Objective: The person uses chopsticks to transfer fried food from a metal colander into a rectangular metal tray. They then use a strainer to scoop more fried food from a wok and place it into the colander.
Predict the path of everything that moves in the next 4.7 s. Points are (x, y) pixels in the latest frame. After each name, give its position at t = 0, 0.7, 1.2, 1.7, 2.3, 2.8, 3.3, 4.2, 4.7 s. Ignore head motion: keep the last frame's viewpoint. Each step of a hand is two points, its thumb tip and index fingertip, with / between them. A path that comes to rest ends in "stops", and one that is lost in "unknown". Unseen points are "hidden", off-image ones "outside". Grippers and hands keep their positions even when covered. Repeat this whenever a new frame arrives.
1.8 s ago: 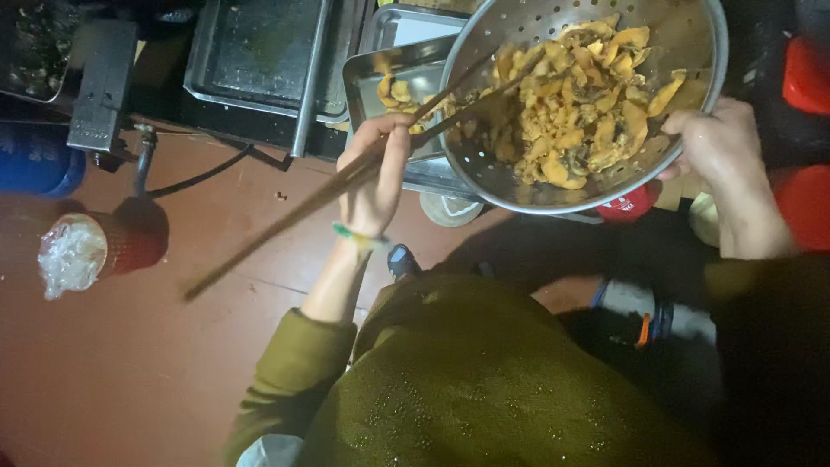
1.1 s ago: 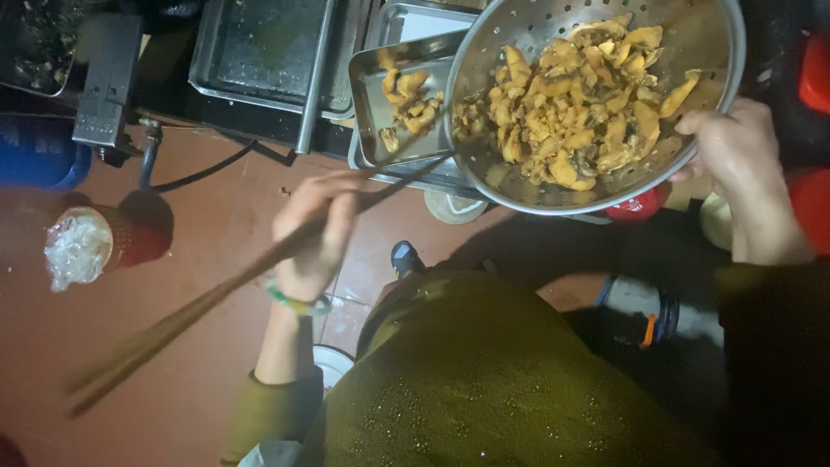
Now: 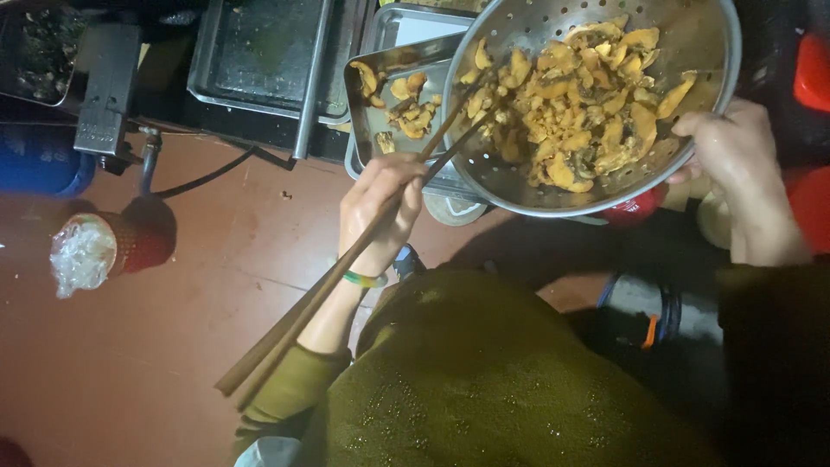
pair of long wooden chopsticks: (370, 233) (383, 213) (352, 232) (354, 243) (370, 230) (377, 236) (358, 243) (366, 262) (391, 250)
left hand: (418, 179)/(426, 173) (430, 158)/(441, 152) (388, 169)/(397, 163) (390, 168)/(401, 164) (432, 169)/(438, 164) (428, 166)/(435, 153) (404, 176)/(408, 165) (403, 182)/(415, 172) (442, 177)/(451, 166)

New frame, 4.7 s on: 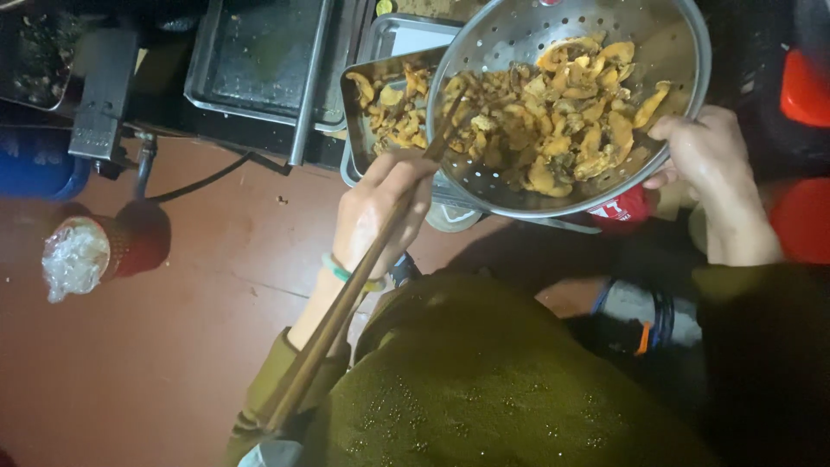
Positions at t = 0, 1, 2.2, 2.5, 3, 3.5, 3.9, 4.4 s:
pair of long wooden chopsticks: (376, 249) (336, 275) (372, 241) (314, 256) (340, 233) (326, 255) (321, 243) (308, 227)
left hand: (426, 179)/(435, 169) (410, 217)/(413, 224) (428, 173)/(438, 161) (362, 177)/(378, 174) (392, 152)/(404, 146) (373, 176)/(393, 176) (393, 184)/(406, 180) (375, 173)/(384, 170)
right hand: (656, 130)/(658, 138) (657, 126)/(653, 128) (654, 126)/(651, 128) (656, 128)/(650, 127) (654, 128)/(653, 133) (655, 129)/(652, 127) (656, 130)/(649, 120) (657, 130)/(651, 134)

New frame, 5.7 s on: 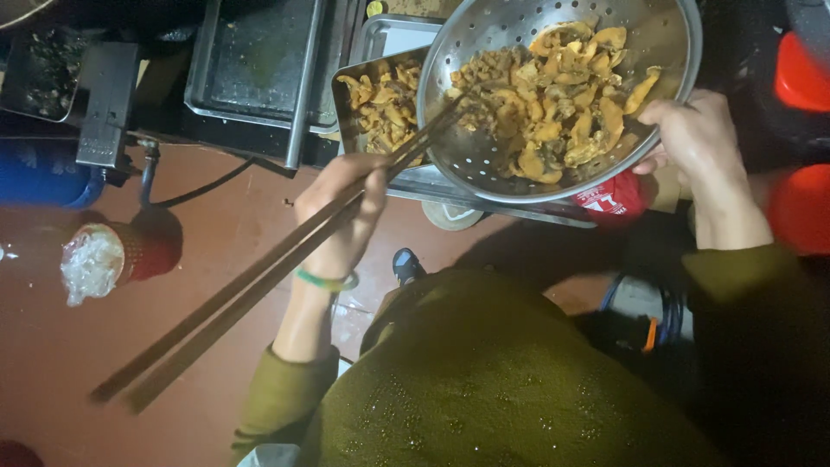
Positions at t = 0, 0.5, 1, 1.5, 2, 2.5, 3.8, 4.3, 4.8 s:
perforated metal colander: (560, 86) (541, 83) (535, 70) (537, 62) stops
pair of long wooden chopsticks: (309, 237) (335, 228) (226, 219) (414, 235) (477, 244) (403, 218) (453, 254) (476, 264) (482, 262)
pile of golden fried food pieces: (558, 100) (539, 95) (529, 82) (533, 74) (521, 79) (520, 82) (513, 81) (509, 83) (506, 86)
left hand: (375, 170)/(386, 170) (387, 172)/(396, 170) (256, 168)/(277, 168) (458, 208)/(473, 189) (506, 220)/(516, 202) (463, 153)/(477, 136) (504, 196)/(520, 189) (536, 203)/(539, 178) (516, 205)/(527, 189)
right hand: (646, 115)/(638, 115) (626, 107)/(623, 110) (611, 105)/(612, 94) (626, 94)/(625, 94) (623, 92)/(627, 90) (624, 89)/(627, 88) (620, 85)/(621, 85) (625, 77)/(626, 79) (629, 66)/(626, 73)

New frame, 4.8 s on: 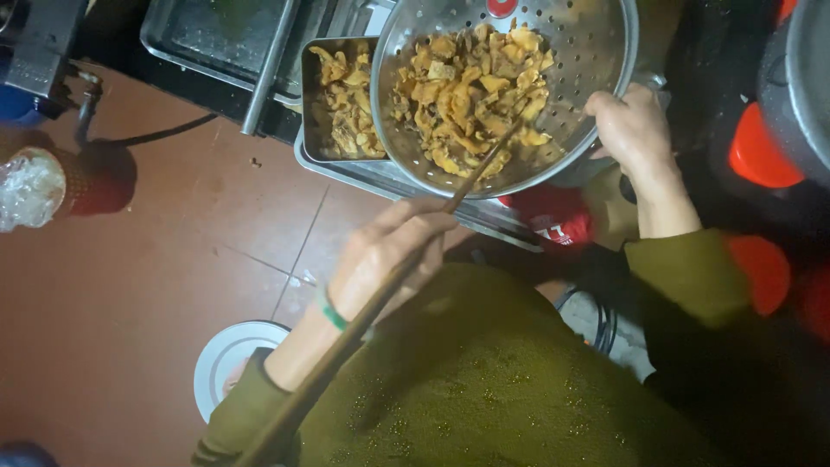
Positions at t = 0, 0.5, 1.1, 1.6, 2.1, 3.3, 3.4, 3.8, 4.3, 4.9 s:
perforated metal colander: (504, 78) (509, 71) (511, 67) (503, 62) (536, 73) (450, 161) (437, 161) (413, 167) (441, 172) (449, 168)
pair of long wooden chopsticks: (392, 285) (351, 297) (371, 293) (357, 285) (293, 262) (81, 209) (145, 218) (129, 188) (178, 225) (153, 208)
pile of golden fried food pieces: (473, 97) (474, 95) (471, 91) (470, 93) (483, 87) (420, 163) (408, 161) (381, 172) (414, 178) (423, 173)
left hand: (438, 234)/(449, 220) (401, 255)/(408, 232) (413, 236)/(433, 223) (386, 231)/(406, 221) (337, 216)/(357, 204) (181, 165)/(189, 169) (209, 201)/(226, 199) (175, 163)/(182, 164) (236, 201)/(238, 198) (204, 174)/(210, 179)
right hand: (592, 104)/(590, 110) (595, 84)/(609, 24) (593, 71)/outside (587, 54)/(621, 40) (616, 93)/(646, 71) (493, 210)/(514, 223) (479, 207)/(500, 219) (459, 210)/(474, 244) (493, 218)/(508, 228) (498, 214)/(520, 223)

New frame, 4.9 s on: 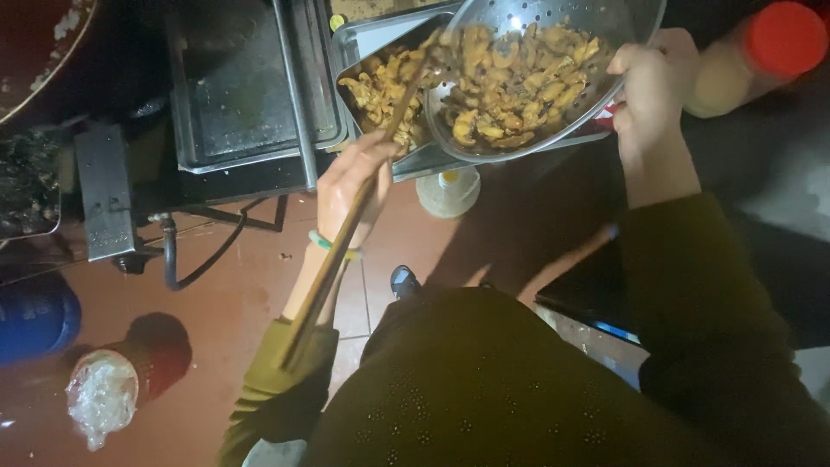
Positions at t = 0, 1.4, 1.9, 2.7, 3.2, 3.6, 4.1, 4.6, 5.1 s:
perforated metal colander: (545, 62) (535, 73) (550, 77) (577, 75) (569, 78) (557, 80) stops
pair of long wooden chopsticks: (358, 208) (408, 219) (400, 219) (370, 204) (336, 237) (420, 220) (429, 210) (421, 213) (412, 227)
pile of golden fried food pieces: (521, 84) (496, 90) (507, 98) (523, 96) (523, 90) (515, 95) stops
left hand: (385, 155)/(398, 150) (440, 171)/(451, 160) (430, 164)/(439, 156) (402, 152)/(411, 143) (390, 174)/(398, 166) (452, 173)/(462, 159) (457, 156)/(465, 147) (452, 166)/(456, 158) (449, 174)/(456, 172)
right hand: (613, 64)/(636, 56) (606, 89)/(637, 76) (617, 88)/(653, 85) (660, 101)/(682, 67) (641, 97)/(677, 87) (633, 91)/(654, 83) (629, 93)/(643, 84) (632, 93)/(666, 84) (634, 92)/(663, 89)

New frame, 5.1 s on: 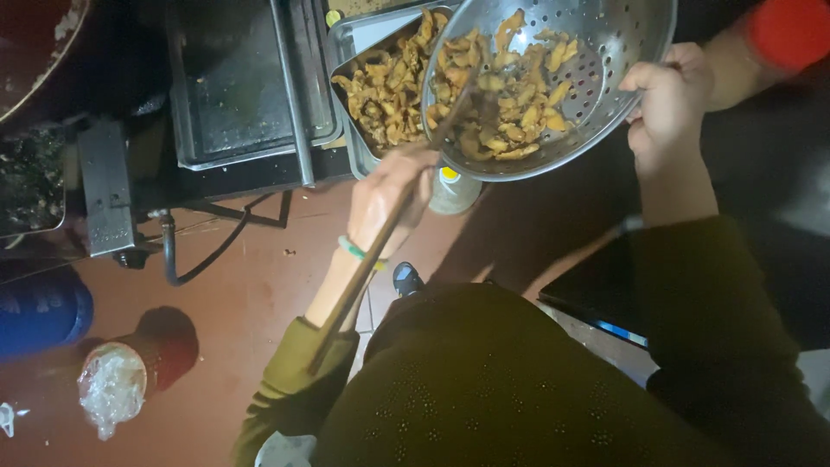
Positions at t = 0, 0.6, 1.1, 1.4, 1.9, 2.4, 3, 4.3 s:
perforated metal colander: (549, 77) (550, 77) (550, 78) (549, 77) (549, 78) (551, 78) (552, 77) (551, 60)
pair of long wooden chopsticks: (392, 221) (396, 213) (379, 213) (420, 187) (410, 191) (352, 198) (356, 207) (330, 234)
left hand: (428, 167)/(436, 165) (437, 156)/(446, 148) (410, 146)/(420, 139) (448, 138)/(453, 135) (449, 146)/(456, 135) (379, 143)/(384, 137) (404, 142)/(414, 139) (375, 161)/(379, 160)
right hand: (625, 82)/(653, 78) (624, 81)/(655, 78) (629, 89)/(658, 78) (625, 88)/(651, 84) (624, 90)/(654, 90) (629, 85)/(663, 74) (626, 86)/(638, 67) (617, 79)/(644, 71)

